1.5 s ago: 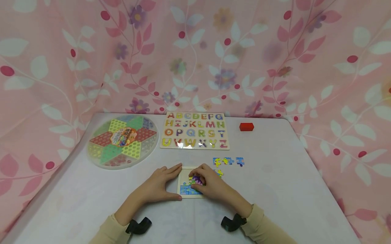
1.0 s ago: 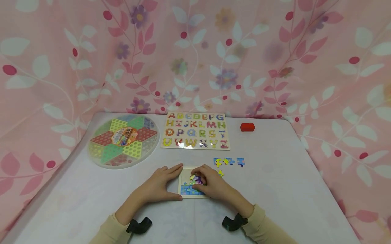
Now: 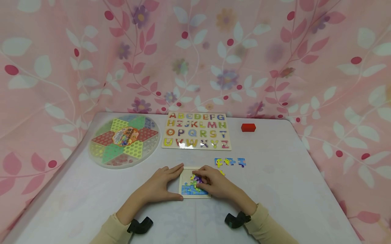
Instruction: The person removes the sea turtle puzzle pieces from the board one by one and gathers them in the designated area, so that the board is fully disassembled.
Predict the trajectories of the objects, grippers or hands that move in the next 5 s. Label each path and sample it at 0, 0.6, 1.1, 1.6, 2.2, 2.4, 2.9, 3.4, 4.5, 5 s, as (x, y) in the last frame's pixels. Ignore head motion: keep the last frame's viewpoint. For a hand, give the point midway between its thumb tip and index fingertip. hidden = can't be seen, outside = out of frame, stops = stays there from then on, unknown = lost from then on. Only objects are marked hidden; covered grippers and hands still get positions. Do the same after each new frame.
yellow, green and purple center puzzle piece: (195, 179) (204, 171) (234, 169) (232, 172) stops
right hand: (192, 180) (204, 172) (235, 170) (234, 174) (232, 177) (232, 176) (209, 178) (196, 184) stops

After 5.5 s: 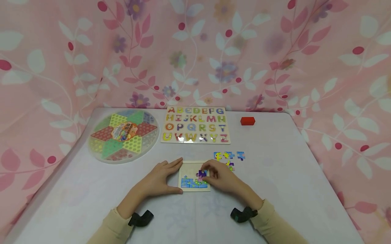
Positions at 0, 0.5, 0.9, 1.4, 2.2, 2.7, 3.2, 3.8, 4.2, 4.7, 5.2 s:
purple and pink edge puzzle piece: (202, 174) (202, 174) (202, 174) (202, 173) (238, 162) (242, 166) stops
right hand: (200, 176) (202, 177) (200, 177) (200, 175) (239, 163) (244, 169) (244, 168) (244, 167) (243, 163) (194, 169) (184, 182)

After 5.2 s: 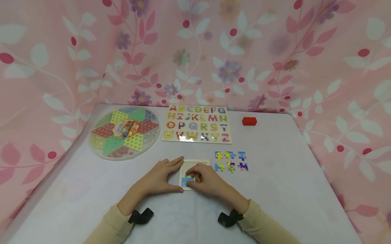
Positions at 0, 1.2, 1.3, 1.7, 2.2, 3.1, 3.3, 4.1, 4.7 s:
blue corner puzzle piece: (186, 182) (186, 181) (186, 182) (186, 182) (186, 181) (185, 182) (185, 182) (196, 171) (229, 171)
right hand: (184, 181) (185, 182) (185, 183) (185, 183) (185, 183) (184, 185) (184, 185) (196, 173) (229, 176)

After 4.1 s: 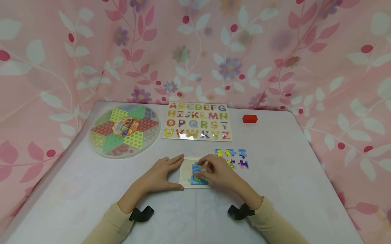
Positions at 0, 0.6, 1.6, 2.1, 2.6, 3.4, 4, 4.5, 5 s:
blue corner puzzle piece: (197, 169) (230, 169) (220, 177) (220, 177) (220, 177) hidden hidden hidden hidden
right hand: (196, 171) (230, 173) (219, 180) (220, 180) (222, 173) (192, 183) (193, 185) (193, 188) (191, 184)

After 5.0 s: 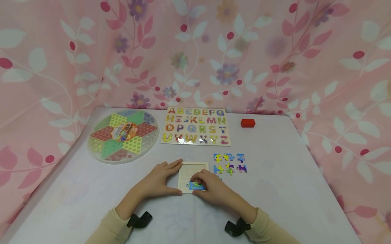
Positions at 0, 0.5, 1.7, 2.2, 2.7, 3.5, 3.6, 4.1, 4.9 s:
blue and green edge puzzle piece: (194, 186) (193, 185) (193, 186) (193, 186) (193, 185) (194, 185) (194, 185) (193, 184) (237, 178)
right hand: (190, 189) (190, 189) (189, 189) (188, 189) (188, 189) (190, 188) (190, 188) (190, 186) (238, 181)

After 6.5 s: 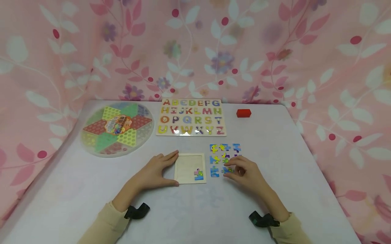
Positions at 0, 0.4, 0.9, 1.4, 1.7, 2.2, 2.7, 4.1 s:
pink, green and blue corner puzzle piece: (199, 175) (199, 175) (199, 175) (199, 175) (199, 177) (199, 177) (218, 169) (242, 170)
right hand: (224, 172) (209, 169) (200, 174) (198, 176) (197, 180) (197, 181) (213, 172) (242, 172)

